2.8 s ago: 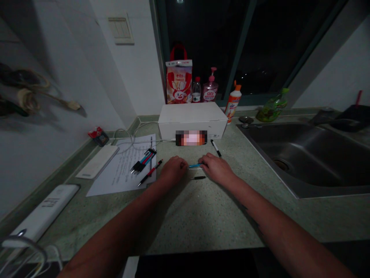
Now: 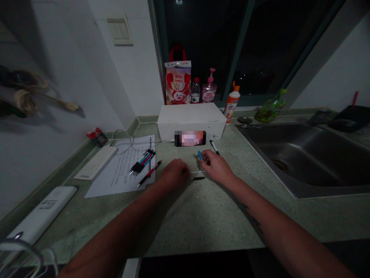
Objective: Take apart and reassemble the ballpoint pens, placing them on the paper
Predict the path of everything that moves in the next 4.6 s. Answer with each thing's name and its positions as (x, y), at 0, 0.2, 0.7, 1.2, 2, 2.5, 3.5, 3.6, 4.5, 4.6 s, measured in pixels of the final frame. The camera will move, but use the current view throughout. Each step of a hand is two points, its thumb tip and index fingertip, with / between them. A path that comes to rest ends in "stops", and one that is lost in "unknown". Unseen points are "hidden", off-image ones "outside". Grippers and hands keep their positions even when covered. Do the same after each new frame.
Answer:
blue ballpoint pen barrel: (203, 158) (205, 157) (205, 157) (196, 161) (203, 154) (200, 159) (195, 162) stops
thin white ink refill: (196, 171) (194, 166) (190, 156) (187, 158) (196, 153) (194, 158) hidden hidden hidden hidden
black pen grip section: (198, 178) (198, 178) (198, 178) (198, 178) (185, 158) (183, 158) (189, 162) stops
left hand: (185, 173)/(187, 174) (183, 166)/(185, 169) (181, 158)/(184, 158) (185, 161)/(186, 153) (183, 161)/(185, 159) (179, 159)/(183, 158) (185, 161)/(185, 160) stops
right hand: (202, 161)/(200, 157) (205, 158)/(203, 157) (205, 159)/(202, 157) (200, 164)/(192, 158) (209, 158)/(199, 153) (206, 161)/(195, 157) (197, 163)/(191, 162) stops

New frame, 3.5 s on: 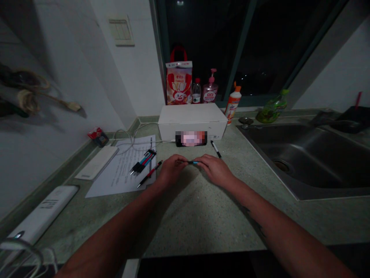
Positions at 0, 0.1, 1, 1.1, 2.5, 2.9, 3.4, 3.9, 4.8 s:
blue ballpoint pen barrel: (196, 163) (196, 163) (196, 163) (196, 163) (196, 157) (202, 161) (201, 161) (220, 144) (218, 147)
red ballpoint pen barrel: (150, 174) (150, 174) (150, 174) (150, 174) (150, 174) (150, 174) (150, 174) (150, 174) (177, 167)
black pen grip section: (190, 162) (191, 162) (189, 162) (190, 162) (188, 158) (199, 170) (198, 169) hidden hidden
left hand: (186, 162)/(186, 161) (186, 162)/(186, 159) (187, 162)/(186, 161) (187, 162)/(186, 161) (185, 161)/(185, 160) (199, 178)/(195, 177) (198, 177)/(195, 176) (190, 168)/(190, 164) (156, 161)/(158, 162)
right hand: (198, 164)/(192, 163) (198, 164)/(192, 163) (198, 164)/(193, 162) (198, 164)/(192, 163) (200, 157)/(201, 155) (202, 152)/(207, 146) (199, 156)/(202, 145) (218, 150)/(218, 148) (222, 153)/(221, 151)

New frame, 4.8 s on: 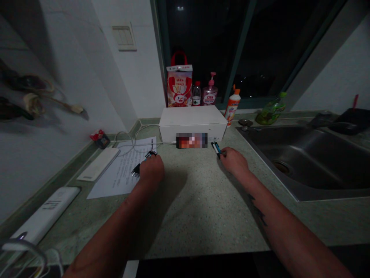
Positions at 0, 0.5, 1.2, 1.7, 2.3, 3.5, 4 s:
red ballpoint pen barrel: (178, 169) (192, 165) (195, 160) (195, 164) (199, 164) (202, 162) (207, 156)
left hand: (157, 162)/(158, 163) (190, 170)/(192, 165) (184, 162)/(188, 162) (186, 165)/(189, 163) (188, 166)/(188, 163) (185, 161)/(185, 168) (184, 164)/(185, 162)
right hand: (222, 154)/(221, 152) (194, 167)/(192, 166) (202, 156)/(205, 157) (199, 160)/(200, 164) (199, 166)/(197, 165) (200, 164)/(198, 164) (205, 156)/(202, 157)

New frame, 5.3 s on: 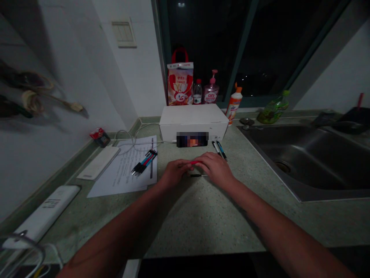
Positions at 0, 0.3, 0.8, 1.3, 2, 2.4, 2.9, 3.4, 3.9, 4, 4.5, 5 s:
red ballpoint pen barrel: (194, 163) (205, 156) (201, 163) (196, 163) stops
thin white ink refill: (203, 175) (203, 175) (203, 175) (203, 175) (196, 164) (195, 165) (195, 165) (198, 170) stops
black pen grip section: (195, 175) (195, 175) (195, 175) (195, 175) (188, 166) (184, 167) (184, 166) (182, 166) (190, 163) (191, 165) (195, 162) (195, 162)
left hand: (192, 164)/(194, 167) (188, 166)/(191, 165) (188, 169)/(190, 168) (191, 170)/(191, 169) (186, 168)/(189, 166) (187, 165)/(187, 166) (187, 166)/(188, 167) (184, 166)/(185, 166) (190, 167)/(187, 162) (193, 169)/(190, 165) (188, 163)/(190, 164) (187, 162)/(188, 164)
right hand: (196, 163)/(194, 162) (202, 157)/(198, 156) (202, 164)/(201, 162) (200, 162)/(198, 160) (202, 163)/(200, 164) (202, 164)/(199, 165) (202, 163)/(200, 165) (205, 167)/(202, 168) (196, 168)/(192, 164) (196, 168)/(191, 166) (201, 158)/(200, 164) (199, 159)/(199, 164)

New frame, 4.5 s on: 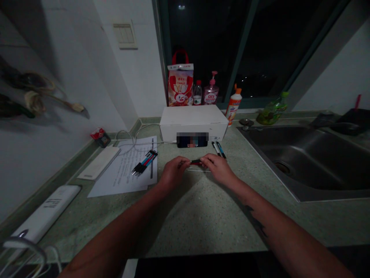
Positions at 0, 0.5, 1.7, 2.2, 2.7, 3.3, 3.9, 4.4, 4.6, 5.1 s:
black pen grip section: (195, 162) (195, 163) (201, 164) (199, 177) (199, 178) (199, 167) (198, 166) (198, 163) stops
left hand: (188, 163)/(190, 164) (187, 162)/(188, 164) (184, 162)/(186, 164) (177, 168)/(180, 169) (177, 169)/(181, 167) (187, 166)/(187, 166) (193, 167)/(191, 167) (193, 166)/(191, 165) stops
right hand: (201, 158)/(200, 164) (200, 160)/(199, 164) (198, 167)/(196, 165) (195, 180)/(193, 178) (196, 182)/(194, 179) (197, 171)/(197, 170) (196, 169)/(196, 167) (197, 166)/(196, 163) (197, 164)/(197, 167) (197, 165)/(197, 164)

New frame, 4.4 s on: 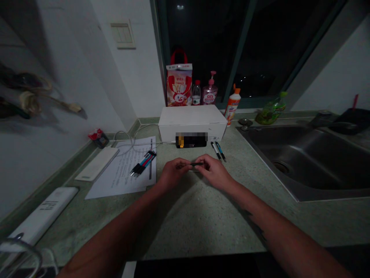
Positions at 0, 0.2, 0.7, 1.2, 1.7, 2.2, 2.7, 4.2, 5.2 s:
black pen grip section: (197, 164) (194, 163) (195, 164) (196, 164) (194, 164) (196, 173) (198, 179) stops
left hand: (192, 167)/(190, 165) (192, 166)/(190, 165) (190, 165)/(189, 164) (190, 164)/(189, 165) (190, 164)/(189, 166) (190, 174)/(191, 173) (184, 167)/(185, 168) (184, 167)/(185, 169) (187, 165)/(188, 164)
right hand: (196, 167)/(195, 163) (195, 165)/(196, 167) (196, 165)/(195, 164) (195, 166)/(195, 163) (195, 166)/(194, 168) (197, 167)/(197, 169) (202, 169)/(201, 172) (200, 165)/(198, 165) (197, 167)/(195, 166)

